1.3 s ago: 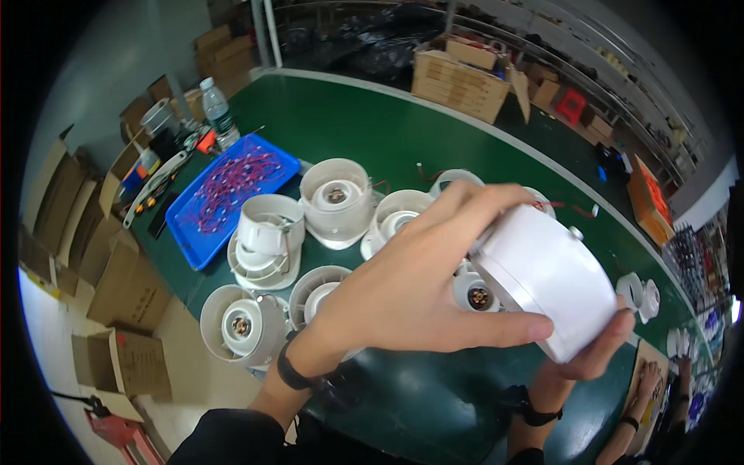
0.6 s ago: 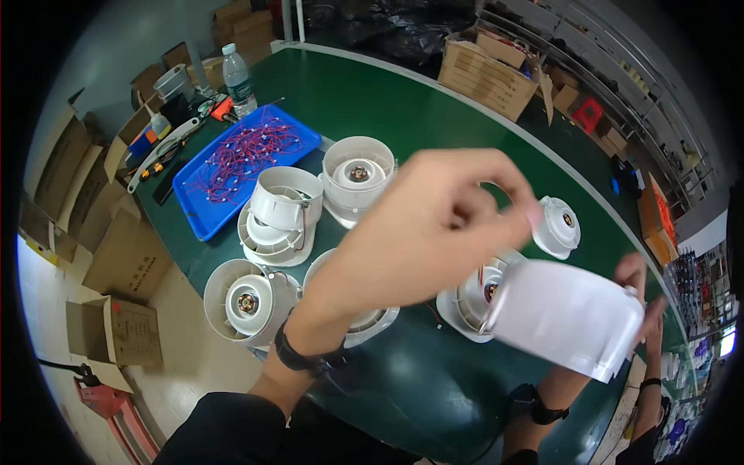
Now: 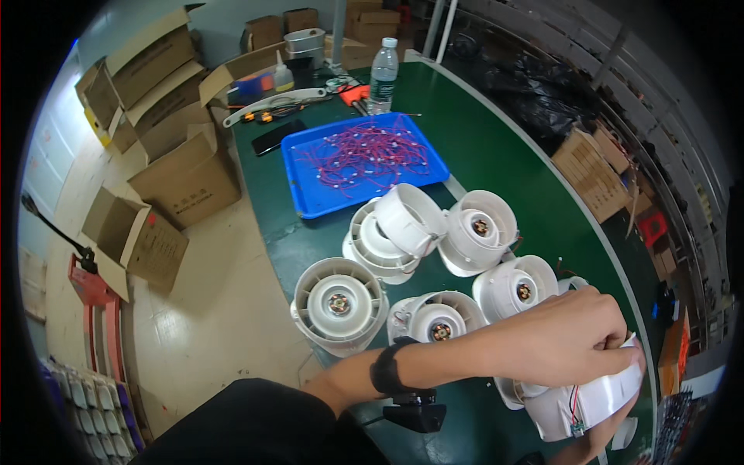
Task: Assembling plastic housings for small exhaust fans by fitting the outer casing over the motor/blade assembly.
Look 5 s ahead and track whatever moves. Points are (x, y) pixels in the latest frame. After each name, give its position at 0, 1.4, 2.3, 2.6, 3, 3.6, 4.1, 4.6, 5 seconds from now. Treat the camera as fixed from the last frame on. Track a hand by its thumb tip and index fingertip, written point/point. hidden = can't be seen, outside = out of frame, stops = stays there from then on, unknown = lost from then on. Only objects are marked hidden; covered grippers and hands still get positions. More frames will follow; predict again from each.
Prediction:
white plastic ring casing: (585, 399) (483, 160) stops
white fan motor base: (514, 389) (514, 389) (552, 349) (596, 283) (536, 225) (540, 217) stops
white plastic ring casing: (442, 322) (442, 322) (442, 322) (442, 322) (442, 322) (442, 322) (486, 353) (530, 382) (555, 384)
left hand: (629, 357)/(585, 360) (542, 408)/(572, 383) (547, 403)/(569, 386) (551, 417)/(572, 405) (569, 412)/(565, 405) (552, 371)/(582, 348) (542, 338)/(590, 311) (541, 328)/(578, 298) (545, 329)/(576, 302)
right hand: (610, 380)/(633, 340) (553, 224)/(542, 218) (575, 362)/(571, 337) (615, 303)/(615, 292) (565, 254)/(566, 246) (555, 326)/(557, 302) (455, 384)/(463, 360) (529, 419)/(530, 409) (547, 408)/(566, 409)

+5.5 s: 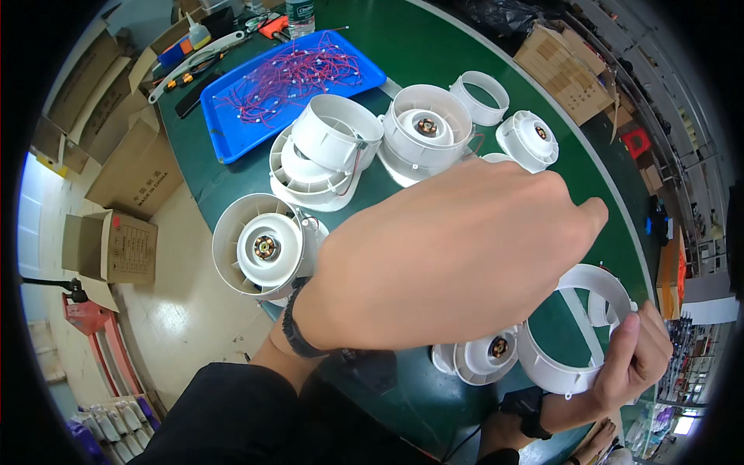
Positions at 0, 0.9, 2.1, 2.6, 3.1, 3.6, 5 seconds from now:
white plastic ring casing: (578, 329) (636, 351) (660, 375) (688, 362) (665, 365) (673, 330) (639, 207)
white fan motor base: (479, 355) (512, 355) (534, 318) (532, 329) (527, 335) (479, 348) (493, 354)
left hand: (533, 264)/(542, 234) (537, 293)/(537, 274) (564, 302)/(577, 294) (562, 327)/(566, 313) (565, 319)/(544, 314) (497, 304)/(492, 299) (570, 125)/(610, 157)
right hand: (616, 315)/(616, 341) (692, 364)/(661, 381) (678, 409)/(665, 393) (679, 387)/(647, 389) (684, 396)/(677, 385) (670, 291)/(647, 322) (651, 312)/(683, 284)

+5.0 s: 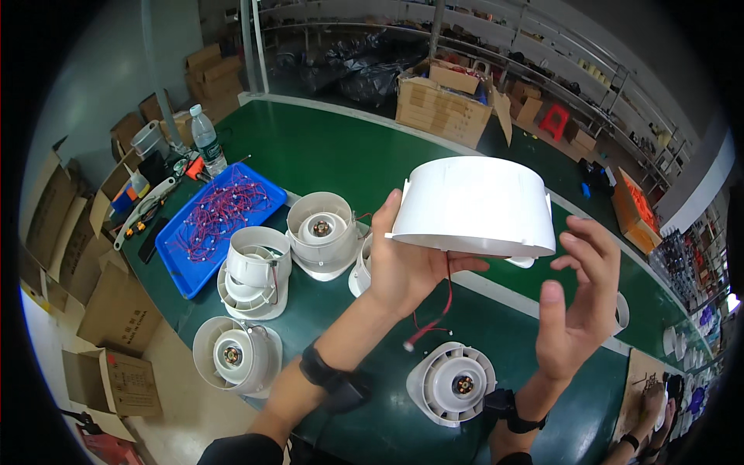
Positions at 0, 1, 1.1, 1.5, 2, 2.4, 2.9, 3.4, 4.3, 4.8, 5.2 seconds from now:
white plastic ring casing: (473, 209) (491, 257) (490, 261) (486, 231) (423, 206) (440, 202) (382, 185) (325, 171) stops
white fan motor base: (453, 384) (453, 384) (453, 384) (453, 384) (453, 384) (453, 384) (453, 384) (453, 384) (453, 388) (516, 220) (433, 199)
left hand: (386, 184)/(458, 177) (467, 252)/(449, 172) (477, 261)/(458, 168) (433, 195)/(415, 141) (322, 161)/(328, 152) (312, 157)/(310, 162) (413, 210)/(403, 200) (408, 209)/(404, 202) (490, 300)/(488, 290) (511, 333)/(503, 317) (508, 331)/(498, 315)
right hand: (544, 284)/(567, 238) (548, 277)/(553, 240) (554, 283)/(555, 258) (542, 275)/(552, 267) (447, 228)/(446, 210) (464, 217)/(471, 199) (440, 212)/(444, 206) (470, 219)/(465, 213) (482, 365)/(473, 353) (530, 229)/(526, 230) (459, 201)/(458, 206)

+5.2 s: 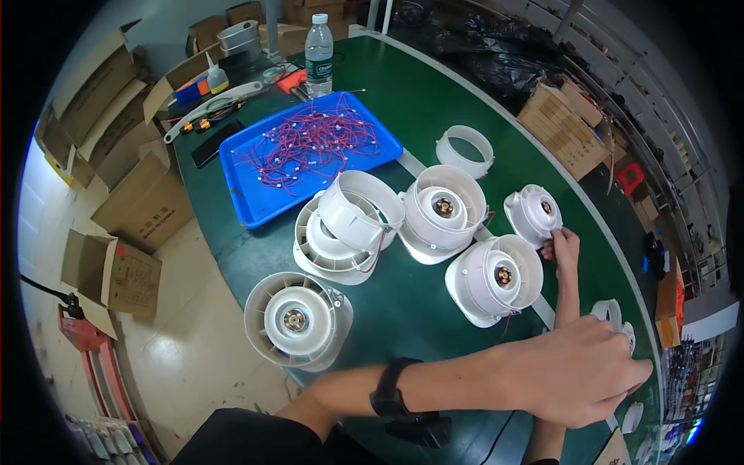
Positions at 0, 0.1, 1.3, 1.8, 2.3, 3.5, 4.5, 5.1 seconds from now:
white fan motor base: (534, 215) (523, 202) (499, 184) stops
white plastic ring casing: (502, 274) (502, 274) (497, 262) (513, 318) (607, 344) (636, 428) (657, 355) (659, 363)
left hand: (607, 392)/(607, 377) (603, 386)/(603, 372) (583, 309)/(584, 297) (522, 276)/(525, 251) (610, 319)/(613, 295) (651, 389)/(634, 382) (651, 358)/(674, 295) (623, 359)/(678, 320)
right hand: (553, 228)/(549, 231) (544, 212)/(541, 214) (525, 284)/(517, 265) (532, 303)/(521, 286) (614, 328)/(620, 293) (656, 405)/(630, 390) (674, 344)/(657, 337) (678, 353)/(651, 355)

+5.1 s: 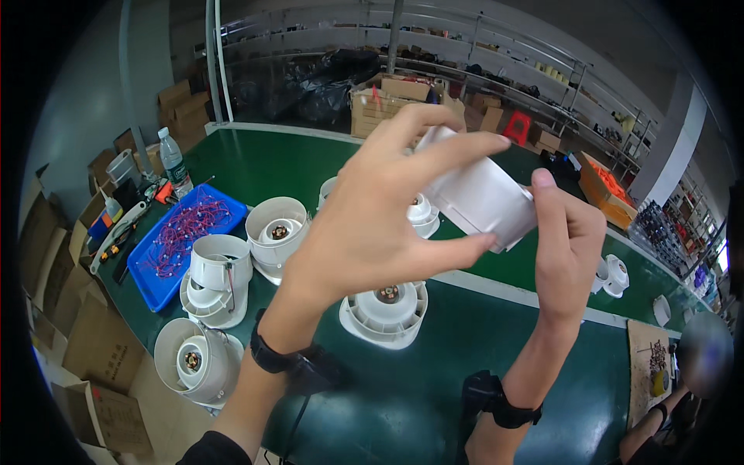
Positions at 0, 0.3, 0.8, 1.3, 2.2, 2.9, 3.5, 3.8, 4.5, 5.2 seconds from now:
white plastic ring casing: (479, 192) (490, 204) (468, 203) (476, 215) (460, 214) (452, 244) (487, 247) (483, 245) (465, 227) (369, 265)
left hand: (467, 238)/(491, 144) (490, 254)/(531, 151) (467, 172)/(450, 116) (468, 161)/(472, 146) (423, 119)/(440, 162) (487, 213)/(478, 175) (502, 235)/(494, 200) (502, 236)/(491, 185) (436, 143)/(444, 157) (426, 170)/(417, 140)
right hand: (543, 173)/(517, 211) (549, 164)/(522, 229) (567, 187)/(525, 244) (557, 179)/(517, 245) (585, 184)/(552, 157) (589, 208)/(560, 152) (600, 224)/(582, 159) (594, 219)/(581, 157) (565, 191)/(555, 142) (466, 226)/(458, 215)

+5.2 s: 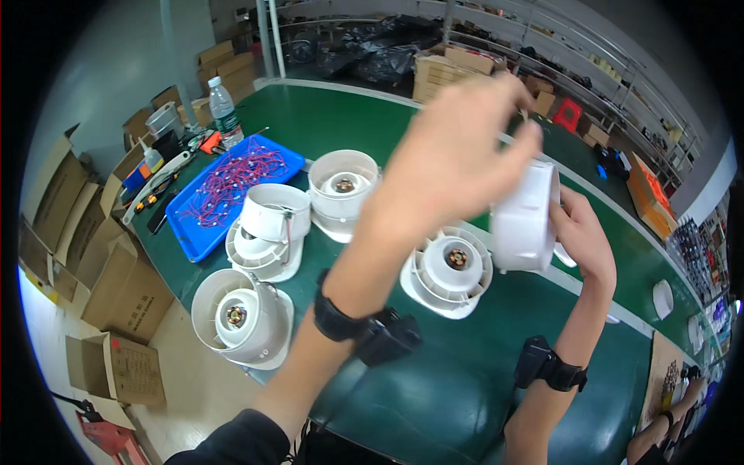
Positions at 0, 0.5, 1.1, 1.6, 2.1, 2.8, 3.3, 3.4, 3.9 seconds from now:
white plastic ring casing: (524, 216) (431, 173) (335, 145) stops
white fan motor base: (448, 270) (448, 270) (448, 270) (448, 270) (458, 256) (432, 169) (372, 153) stops
white plastic ring casing: (343, 185) (343, 185) (343, 185) (343, 185) (343, 185) (343, 185) (342, 185) (346, 184) (468, 158)
left hand: (538, 139)/(526, 109) (580, 331)/(584, 311) (623, 324)/(612, 309) (619, 379)/(638, 346) (619, 383)/(617, 371) (644, 343)/(638, 334) (628, 361)/(621, 351) (617, 360)/(608, 345) (551, 254)/(547, 245)
right hand: (544, 204)/(535, 192) (497, 187)/(497, 183) (460, 167)/(458, 163) (464, 234)/(448, 223) (483, 235)/(472, 222) (465, 174)/(463, 176) (345, 203)/(346, 188) (342, 207)/(350, 196) (492, 192)/(484, 192)

